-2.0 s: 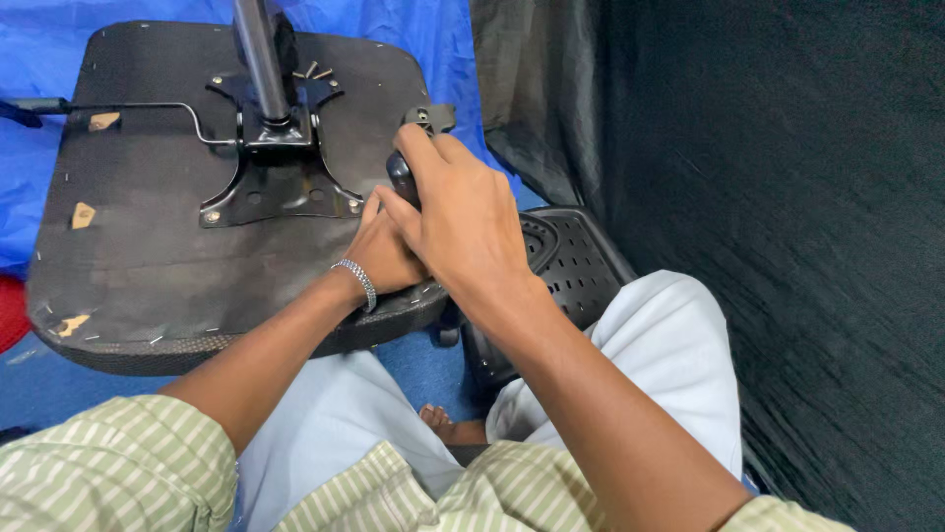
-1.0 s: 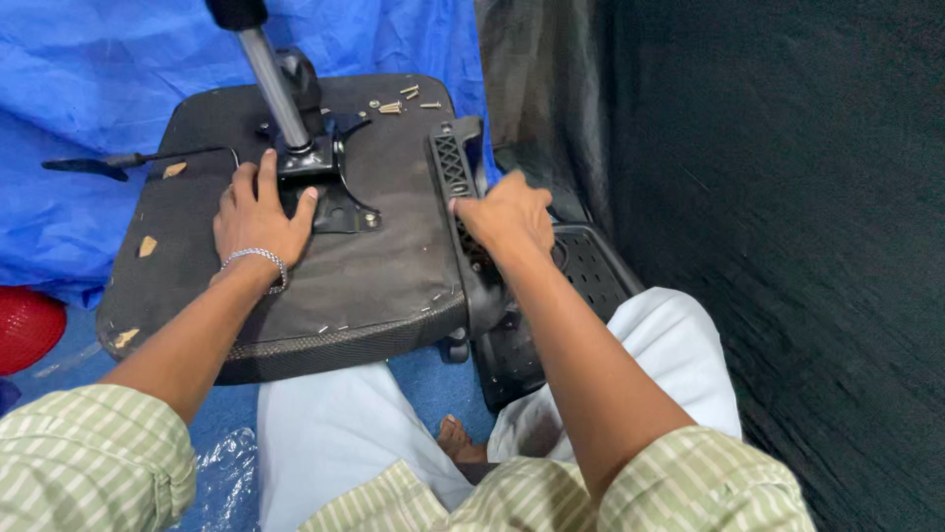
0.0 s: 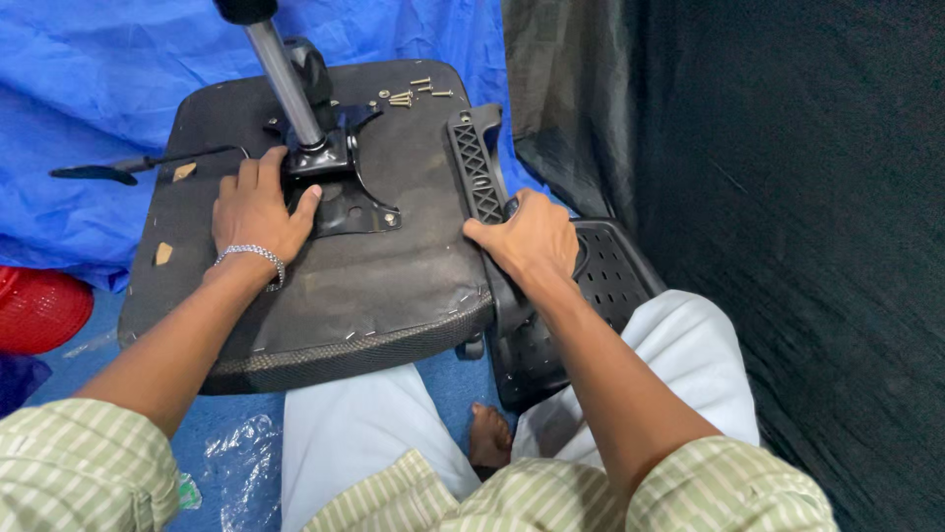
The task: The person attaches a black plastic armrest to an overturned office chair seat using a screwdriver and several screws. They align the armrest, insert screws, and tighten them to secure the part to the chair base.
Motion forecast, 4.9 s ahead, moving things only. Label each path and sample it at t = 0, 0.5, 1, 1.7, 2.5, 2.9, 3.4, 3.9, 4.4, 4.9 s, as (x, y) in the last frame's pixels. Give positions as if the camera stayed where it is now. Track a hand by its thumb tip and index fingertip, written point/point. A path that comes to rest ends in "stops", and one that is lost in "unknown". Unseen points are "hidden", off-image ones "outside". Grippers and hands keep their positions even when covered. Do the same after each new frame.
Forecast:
black-handled screwdriver: hidden (550, 294) (546, 284) (527, 254) (542, 284) (546, 289) (557, 285) (556, 152) (528, 180) (524, 189)
overturned office chair seat: (317, 214) (323, 212) (324, 219) (309, 188) (317, 216) (315, 222) (325, 215) (297, 222) stops
black plastic armrest: (487, 210) (494, 206) (491, 208) (474, 169) (486, 195) (488, 202) (494, 199) (496, 196) (493, 210) (490, 213)
metal screw: (498, 270) (498, 270) (498, 270) (498, 270) (498, 270) (498, 270) (498, 270) (498, 270) (521, 261) (505, 268)
left hand: (316, 194)/(279, 150) (345, 181)/(280, 165) (319, 187)/(282, 180) (312, 152)/(260, 154) (322, 178)/(282, 170) (322, 184)/(281, 174) (330, 195)/(271, 157) (496, 269)/(494, 222) (494, 272)/(504, 234) (483, 272)/(499, 257)
right hand: (470, 228)/(513, 219) (488, 192)/(488, 229) (478, 193)/(483, 220) (462, 156)/(466, 174) (475, 176)/(474, 202) (476, 183)/(477, 210) (480, 186)/(487, 215) (522, 123)/(535, 157) (526, 35)/(529, 110) (512, 58)/(519, 127)

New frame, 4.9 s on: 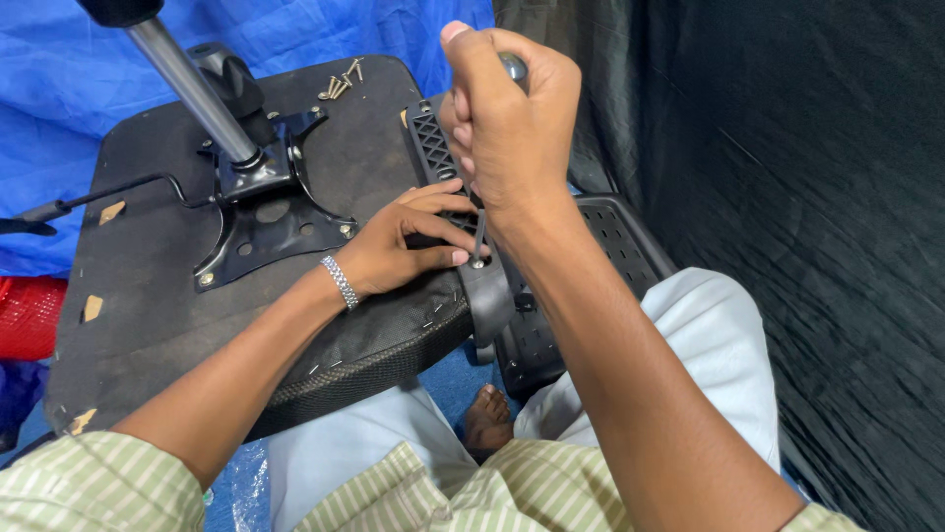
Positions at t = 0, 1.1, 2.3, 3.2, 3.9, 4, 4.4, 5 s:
black-handled screwdriver: (486, 177) (488, 169) (501, 179) (494, 168) (476, 185) (478, 170) (463, 163) (459, 156)
black plastic armrest: (459, 204) (480, 271) (453, 201) (451, 206) (455, 211) (455, 208) (463, 231) (462, 229)
left hand: (462, 266)/(478, 248) (474, 274)/(481, 256) (473, 276)/(475, 263) (471, 284)/(472, 276) (476, 287)/(478, 271) (479, 296)/(482, 267) (478, 339)/(473, 240) (483, 334)/(479, 233)
right hand: (454, 29)/(472, 108) (446, 114)/(421, 172) (530, 186)/(491, 150) (482, 171)/(505, 121) (430, 171)/(512, 152) (443, 164)/(505, 130) (433, 172)/(411, 117) (451, 173)/(398, 96)

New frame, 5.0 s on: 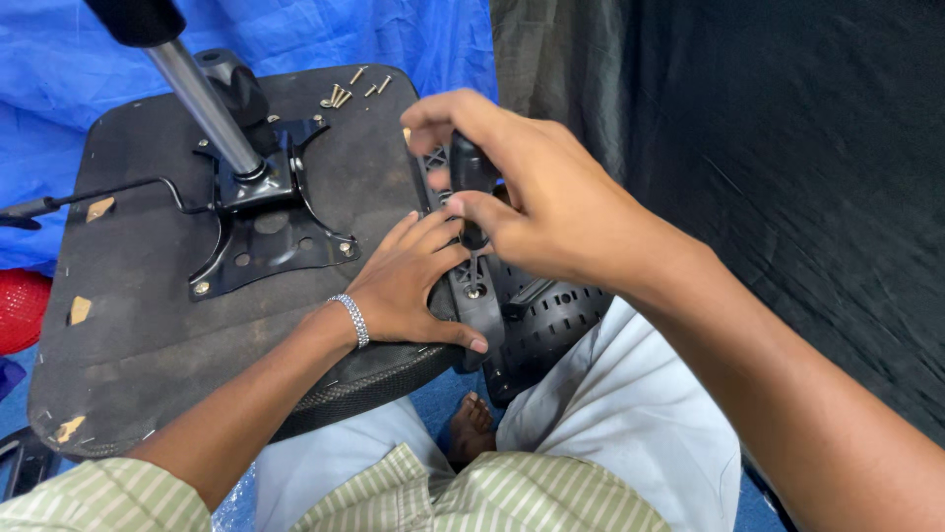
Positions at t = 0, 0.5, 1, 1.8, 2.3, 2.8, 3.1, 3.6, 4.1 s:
black-handled screwdriver: (472, 192) (487, 166) (508, 182) (465, 203) (461, 210) (454, 212) (456, 213) (453, 209) (448, 213)
black plastic armrest: (461, 248) (450, 232) (445, 218) (476, 214) (504, 167) (453, 195) (451, 196) (457, 185) (445, 195)
bunch of brass screws: (349, 92) (349, 92) (349, 92) (373, 85) (346, 109) (317, 135) (311, 136) (367, 186) (335, 166)
left hand: (479, 353)/(477, 253) (478, 352)/(478, 253) (485, 332)/(478, 256) (380, 129)/(355, 85) (374, 89)/(375, 66) (374, 170)/(379, 154) (388, 171)/(377, 171) (369, 130)/(329, 112) (391, 168)/(350, 142)
right hand: (464, 207)/(417, 133) (427, 142)/(483, 125) (475, 187)/(473, 191) (438, 213)/(449, 211) (443, 222)/(447, 217) (431, 225)/(444, 223) (432, 226)/(444, 225) (430, 223)/(442, 223) (424, 225)/(439, 223)

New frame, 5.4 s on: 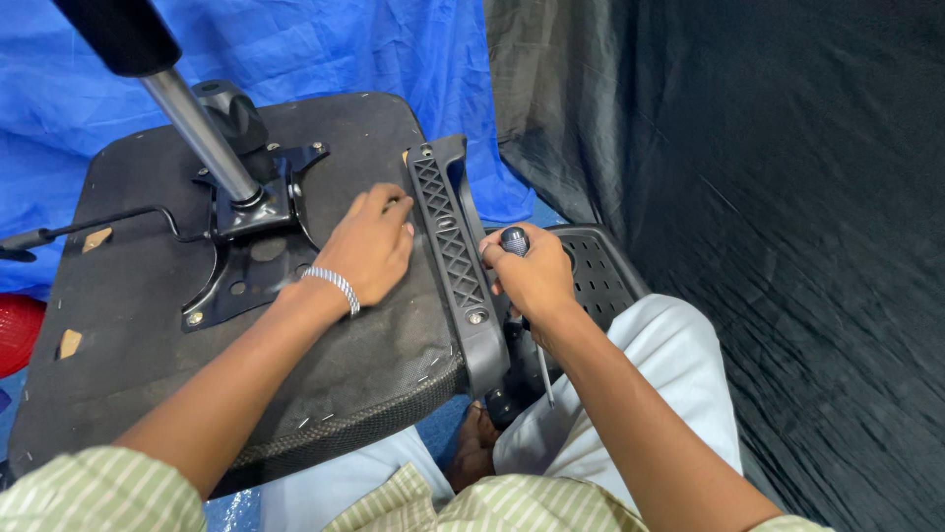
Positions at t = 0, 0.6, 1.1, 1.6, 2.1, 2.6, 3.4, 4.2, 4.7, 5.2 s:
black-handled screwdriver: (529, 307) (506, 246) (448, 254) (430, 267) (440, 264) (440, 253) (459, 230) (539, 308) (498, 194) (525, 272)
bunch of brass screws: (391, 207) (410, 286) (403, 277) (408, 290) (419, 316) stops
small metal washer: hidden hidden hidden hidden hidden (414, 274) (428, 246) (466, 244) (451, 214) (449, 220)
left hand: (408, 228)/(407, 203) (405, 305)/(416, 263) (379, 299)/(376, 249) (395, 278)/(406, 257) (403, 284)/(410, 266) (404, 282)/(405, 271) (411, 290)/(416, 275) (449, 252)/(455, 237) (442, 229)/(438, 204) (436, 222)/(443, 207)
right hand: (486, 250)/(483, 252) (480, 253)/(478, 253) (436, 271)/(435, 252) (426, 293)/(424, 262) (431, 290)/(430, 264) (426, 267)/(429, 259) (432, 248)/(448, 248) (468, 243)/(469, 251) (463, 214)/(480, 222) (453, 217)/(472, 215)

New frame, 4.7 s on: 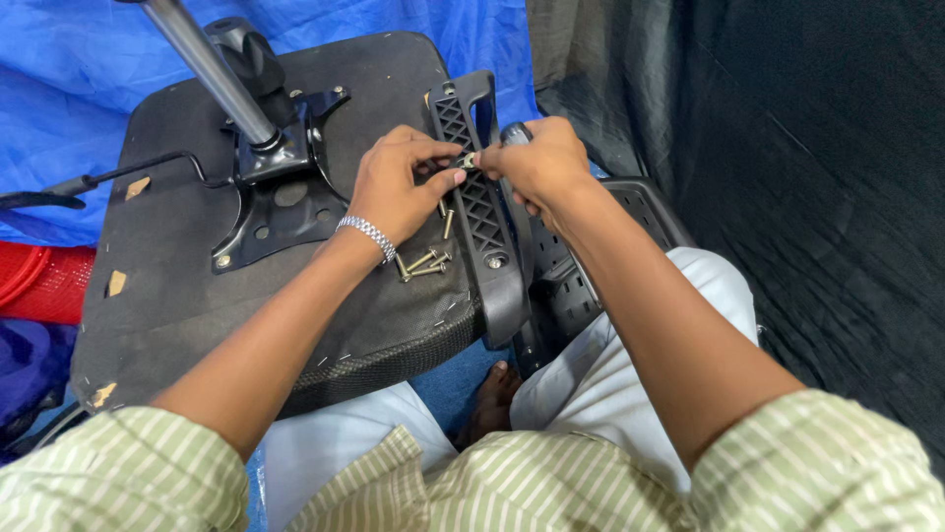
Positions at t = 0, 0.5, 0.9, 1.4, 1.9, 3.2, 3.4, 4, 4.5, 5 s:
black-handled screwdriver: (518, 139) (546, 225) (535, 230) (539, 229) (521, 116) (507, 107) (504, 113) (513, 97) (526, 106) (554, 171)
right hand: (480, 161)/(498, 170) (470, 165)/(490, 163) (474, 161)/(492, 167) (478, 158)/(492, 156) (488, 105)/(501, 124) (521, 5)/(517, 68) (512, 12)/(509, 71) outside/(517, 35) outside/(547, 33) (488, 111)/(481, 110)

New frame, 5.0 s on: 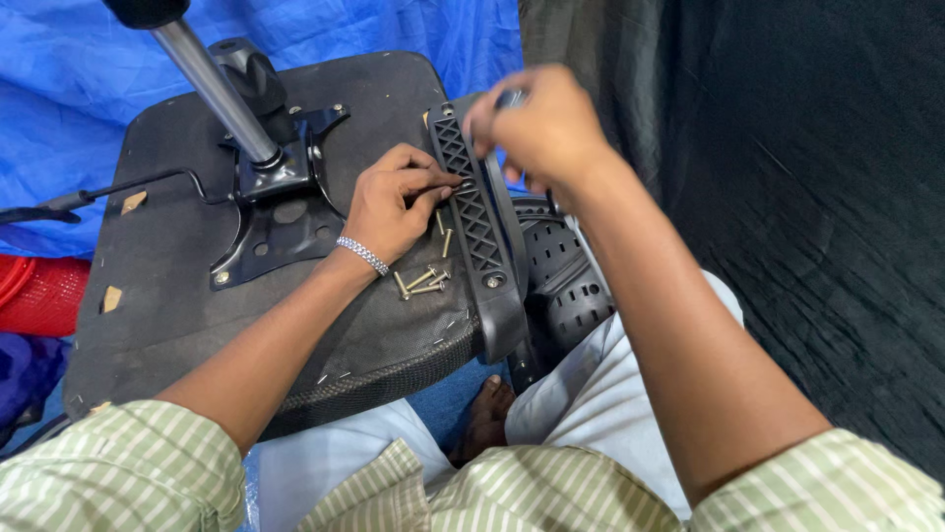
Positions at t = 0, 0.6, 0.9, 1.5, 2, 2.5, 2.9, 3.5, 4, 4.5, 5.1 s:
black-handled screwdriver: (549, 189) (483, 174) (471, 164) (477, 169) (505, 175) (537, 252) (527, 259) (535, 256) (550, 271) (454, 283) (497, 277)
overturned office chair seat: (273, 232) (273, 232) (273, 232) (273, 232) (273, 232) (273, 232) (273, 234) (277, 242) (303, 230) (330, 220) (338, 217)
black plastic armrest: (474, 208) (474, 208) (474, 208) (474, 208) (474, 208) (475, 206) (472, 207) (469, 224) (451, 270) (405, 323) (362, 344)
left hand: (445, 192)/(455, 178) (446, 188)/(448, 173) (446, 192)/(453, 175) (448, 197)/(457, 180) (444, 195)/(454, 183) (441, 188)/(455, 177) (383, 147)/(400, 135) (341, 228)/(338, 216) (335, 233)/(337, 216) (308, 237)/(313, 219) (293, 231)/(308, 217)
right hand: (485, 131)/(479, 130) (465, 182)/(473, 175) (457, 186)/(484, 168) (476, 191)/(479, 174) (472, 186)/(492, 167) (474, 179)/(490, 188) (473, 179)/(487, 191) (466, 199)/(475, 210) (458, 261)/(471, 266) (412, 315)/(441, 310) (411, 320)/(381, 253)

